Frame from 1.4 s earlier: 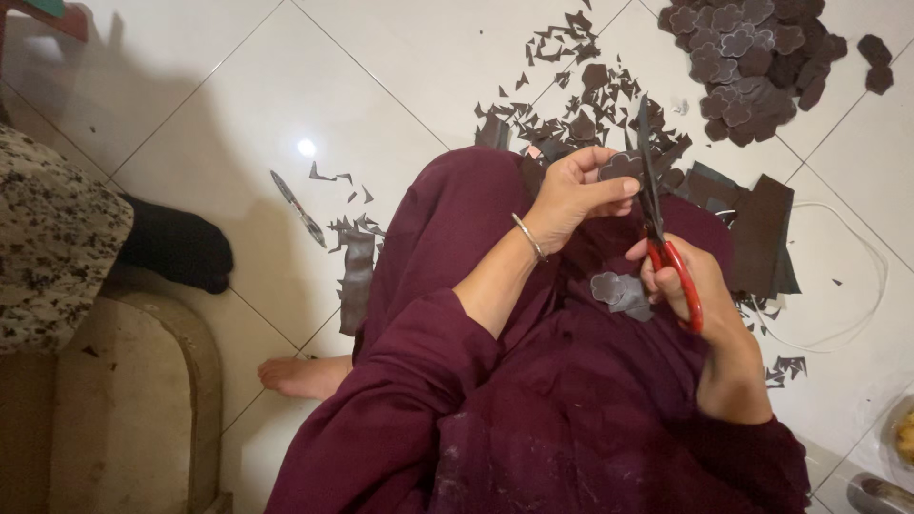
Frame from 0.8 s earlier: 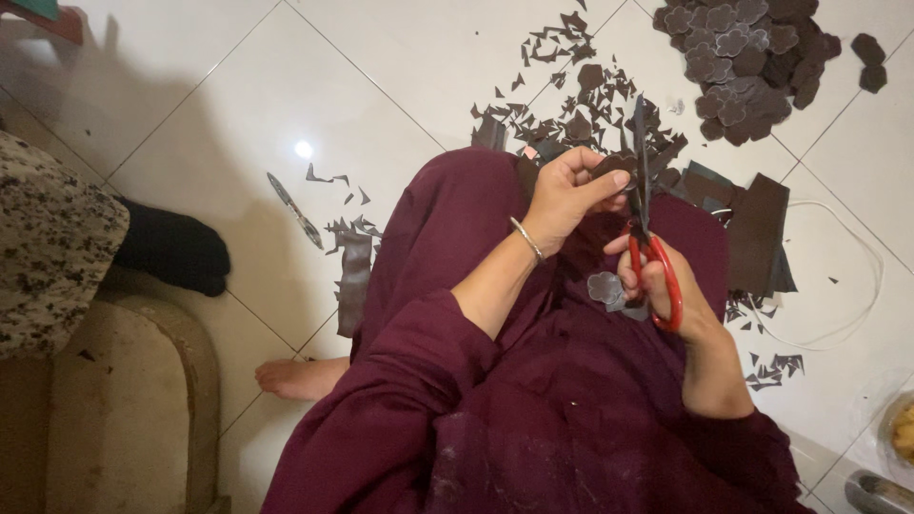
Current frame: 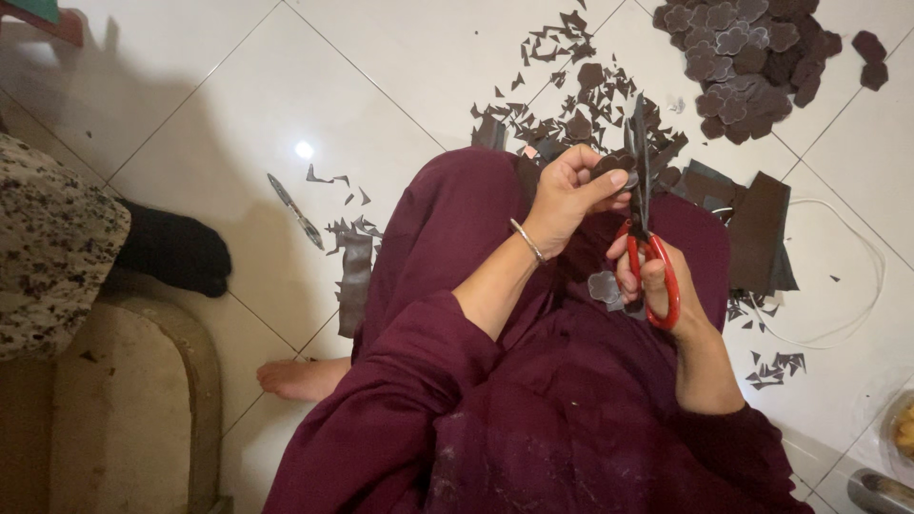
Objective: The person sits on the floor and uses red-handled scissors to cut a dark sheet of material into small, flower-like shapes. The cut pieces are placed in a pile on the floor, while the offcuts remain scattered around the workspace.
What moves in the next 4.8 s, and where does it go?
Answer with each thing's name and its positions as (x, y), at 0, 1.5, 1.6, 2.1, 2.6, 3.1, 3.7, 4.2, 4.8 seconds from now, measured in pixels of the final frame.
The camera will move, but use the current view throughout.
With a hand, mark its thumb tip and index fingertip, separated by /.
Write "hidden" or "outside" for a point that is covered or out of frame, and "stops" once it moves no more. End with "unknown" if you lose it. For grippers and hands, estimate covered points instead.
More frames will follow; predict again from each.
red-handled scissors: (640, 226) (646, 229) (645, 228) (647, 227) (653, 233) (639, 230) (637, 228) (660, 228) (654, 231)
left hand: (617, 174)/(608, 172) (626, 185)/(623, 182) (626, 184)/(622, 182) (624, 184)/(624, 183) (623, 188)/(618, 190) (621, 182)/(614, 187) (621, 182)/(614, 185) (620, 187)/(614, 183) (624, 195)/(616, 197)
right hand: (661, 267)/(614, 257) (655, 272)/(617, 244) (654, 274)/(615, 242) (662, 274)/(620, 249) (661, 274)/(639, 266) (636, 259)/(622, 261) (653, 266)/(616, 260) (680, 259)/(636, 261) (662, 271)/(628, 253)

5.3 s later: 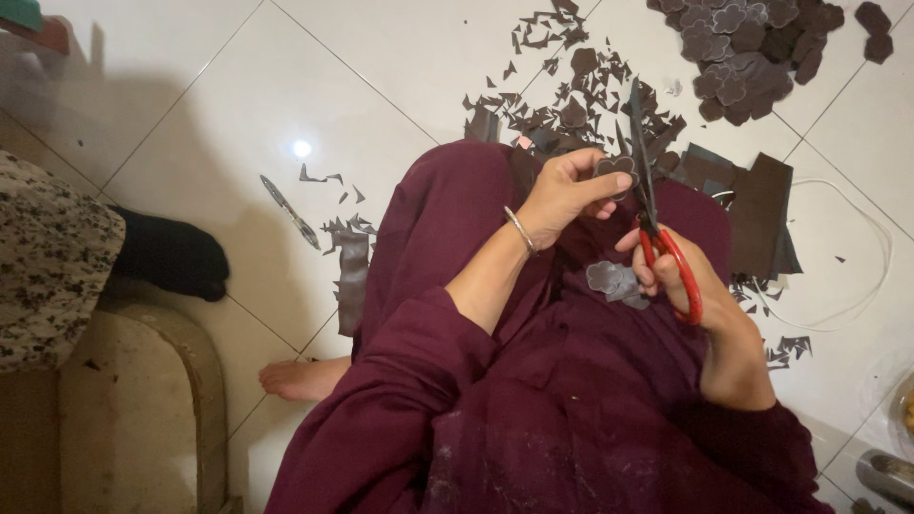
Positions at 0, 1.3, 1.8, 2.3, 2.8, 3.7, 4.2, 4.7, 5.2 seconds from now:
red-handled scissors: (648, 218) (669, 220) (660, 223) (657, 230) (656, 233) (658, 239) stops
dark flower-shaped cutout: (614, 170) (616, 171) (616, 172) (615, 179) (616, 187) (617, 196) stops
left hand: (623, 177)/(615, 181) (622, 190)/(624, 183) (621, 186)/(615, 191) (619, 194)/(626, 189) (629, 186)/(623, 192) (628, 197)/(621, 203) stops
right hand: (669, 260)/(624, 250) (685, 263)/(636, 243) (677, 265)/(635, 252) (682, 261)/(633, 260) (686, 274)/(623, 257) (677, 277)/(636, 264) (676, 273)/(640, 272) (675, 271)/(648, 277) (676, 272)/(653, 285)

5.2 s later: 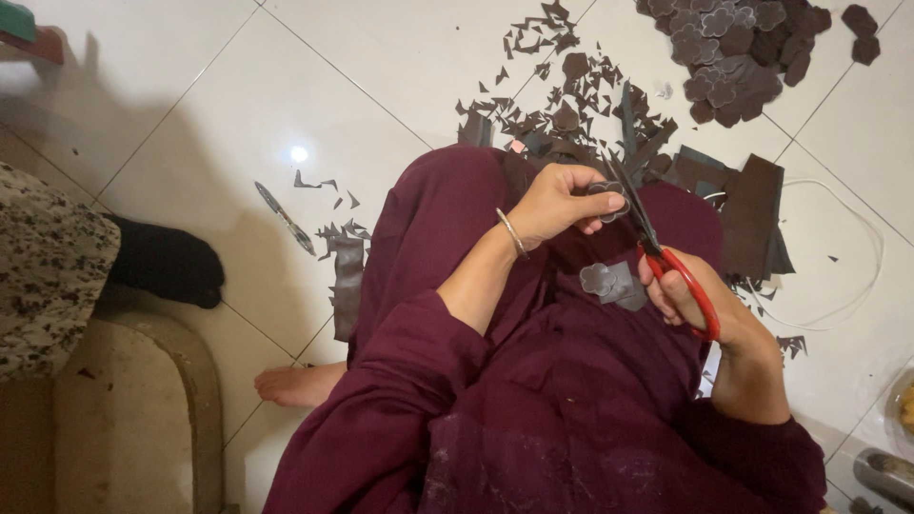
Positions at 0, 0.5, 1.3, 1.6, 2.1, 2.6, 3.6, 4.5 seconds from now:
red-handled scissors: (650, 243) (659, 225) (699, 161) (649, 197) (616, 211) (635, 227) (641, 226) (628, 215)
dark flower-shaped cutout: (607, 197) (608, 188) (611, 178) (605, 160) (605, 156) (590, 140) (603, 148) (609, 161)
left hand: (620, 199)/(614, 204) (615, 187)/(614, 192) (605, 180)/(606, 176) (602, 167)/(593, 154) (604, 166)/(592, 153) (588, 149)/(587, 131) (604, 155)/(595, 141) (613, 171)/(600, 160)
right hand: (670, 273)/(648, 286) (661, 247)/(637, 255) (650, 184)/(662, 176) (642, 218)/(615, 217) (611, 230)/(584, 226) (617, 242)/(604, 245) (630, 246)/(615, 237) (632, 226)/(599, 232)

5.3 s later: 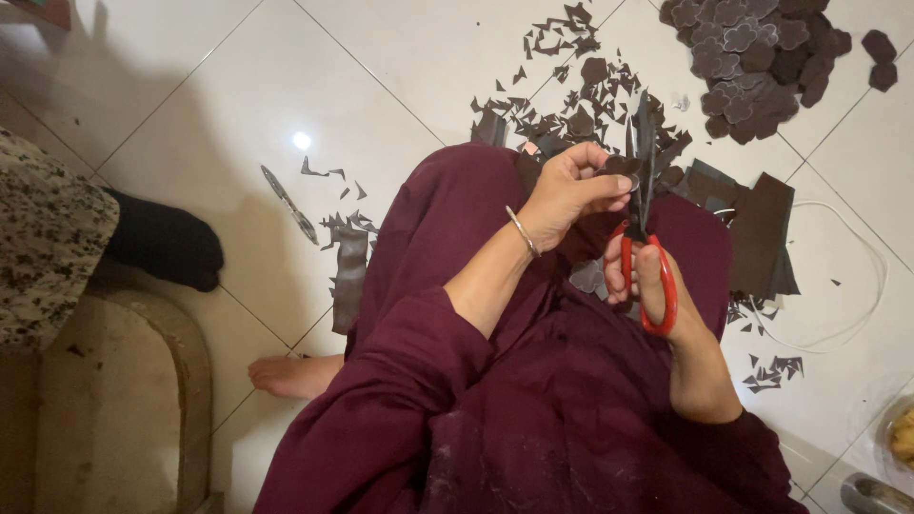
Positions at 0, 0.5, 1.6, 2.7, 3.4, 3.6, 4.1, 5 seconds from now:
red-handled scissors: (637, 227) (646, 229) (896, 104) (699, 216) (716, 196) (686, 207) (668, 231) (656, 239)
dark rounded cutout: (586, 277) (586, 277) (591, 269) (640, 192) (656, 207) (637, 201) (632, 189) (628, 190)
left hand: (622, 181)/(609, 170) (620, 182)/(609, 169) (577, 291)/(594, 253) (628, 206)/(646, 168) (648, 216)/(650, 200) (635, 198)/(638, 186) (634, 194)/(635, 191) (634, 196)/(632, 195)
right hand: (655, 248)/(608, 261) (667, 251)/(609, 244) (862, 69)/(863, 82) (682, 235)/(659, 236) (668, 219)/(676, 230) (664, 222)/(646, 227) (670, 250)/(634, 249) (660, 255)/(619, 257)

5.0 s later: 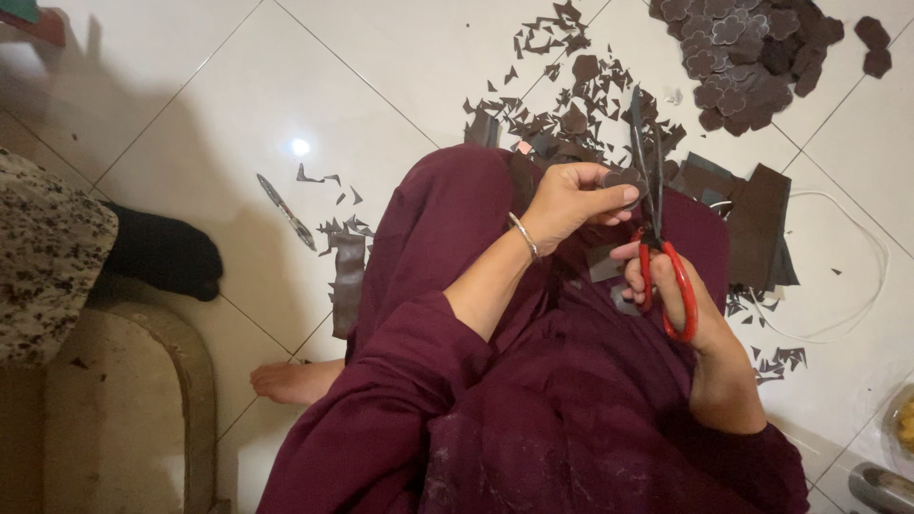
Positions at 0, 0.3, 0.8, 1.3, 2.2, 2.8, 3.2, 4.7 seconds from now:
red-handled scissors: (653, 234) (652, 234) (678, 201) (882, 95) (709, 185) (696, 184) (656, 213) (639, 217)
dark rounded cutout: (620, 187) (621, 186) (641, 224) hidden hidden hidden hidden hidden
dark square sheet piece: (604, 264) (604, 264) (604, 264) (608, 255) (644, 190) (647, 186) (614, 159) (607, 163)
left hand: (629, 191)/(628, 191) (628, 192)/(627, 190) (639, 244)/(654, 189) (605, 276)/(611, 243) (615, 197)/(633, 184) (634, 195)/(637, 173) (614, 168)/(605, 155) (621, 174)/(601, 165)
right hand: (657, 250)/(617, 254) (673, 250)/(626, 267) (648, 228)/(654, 224) (833, 79)/(828, 87) (672, 203)/(663, 208) (658, 206)/(658, 202) (641, 238)/(627, 221) (658, 241)/(613, 247)

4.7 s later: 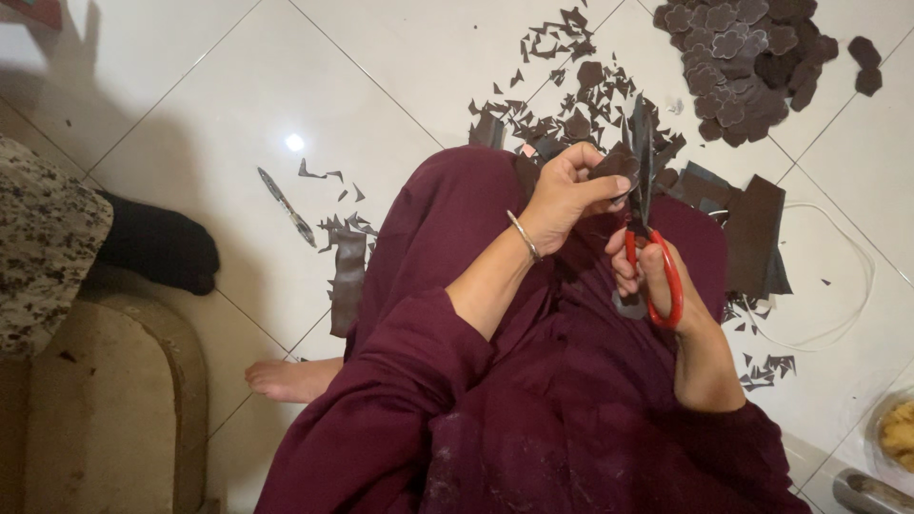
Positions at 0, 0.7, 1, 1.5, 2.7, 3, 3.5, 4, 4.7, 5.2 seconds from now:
red-handled scissors: (638, 223) (636, 221) (635, 221) (642, 223) (645, 234) (651, 234) (652, 228) (663, 223) (647, 228) (648, 231)
left hand: (623, 180)/(603, 171) (620, 182)/(600, 176) (620, 181)/(600, 176) (619, 181)/(598, 174) (609, 179)/(609, 169) (620, 177)/(615, 174) (629, 192)/(625, 186) (628, 194)/(627, 186) (628, 191)/(625, 191) (627, 191)/(623, 193)
right hand: (658, 247)/(612, 252) (653, 246)/(603, 247) (655, 248)/(602, 249) (667, 250)/(618, 256) (668, 255)/(629, 269) (676, 259)/(630, 268) (665, 263)/(619, 251) (680, 245)/(624, 245) (655, 259)/(618, 253) (672, 262)/(629, 264)

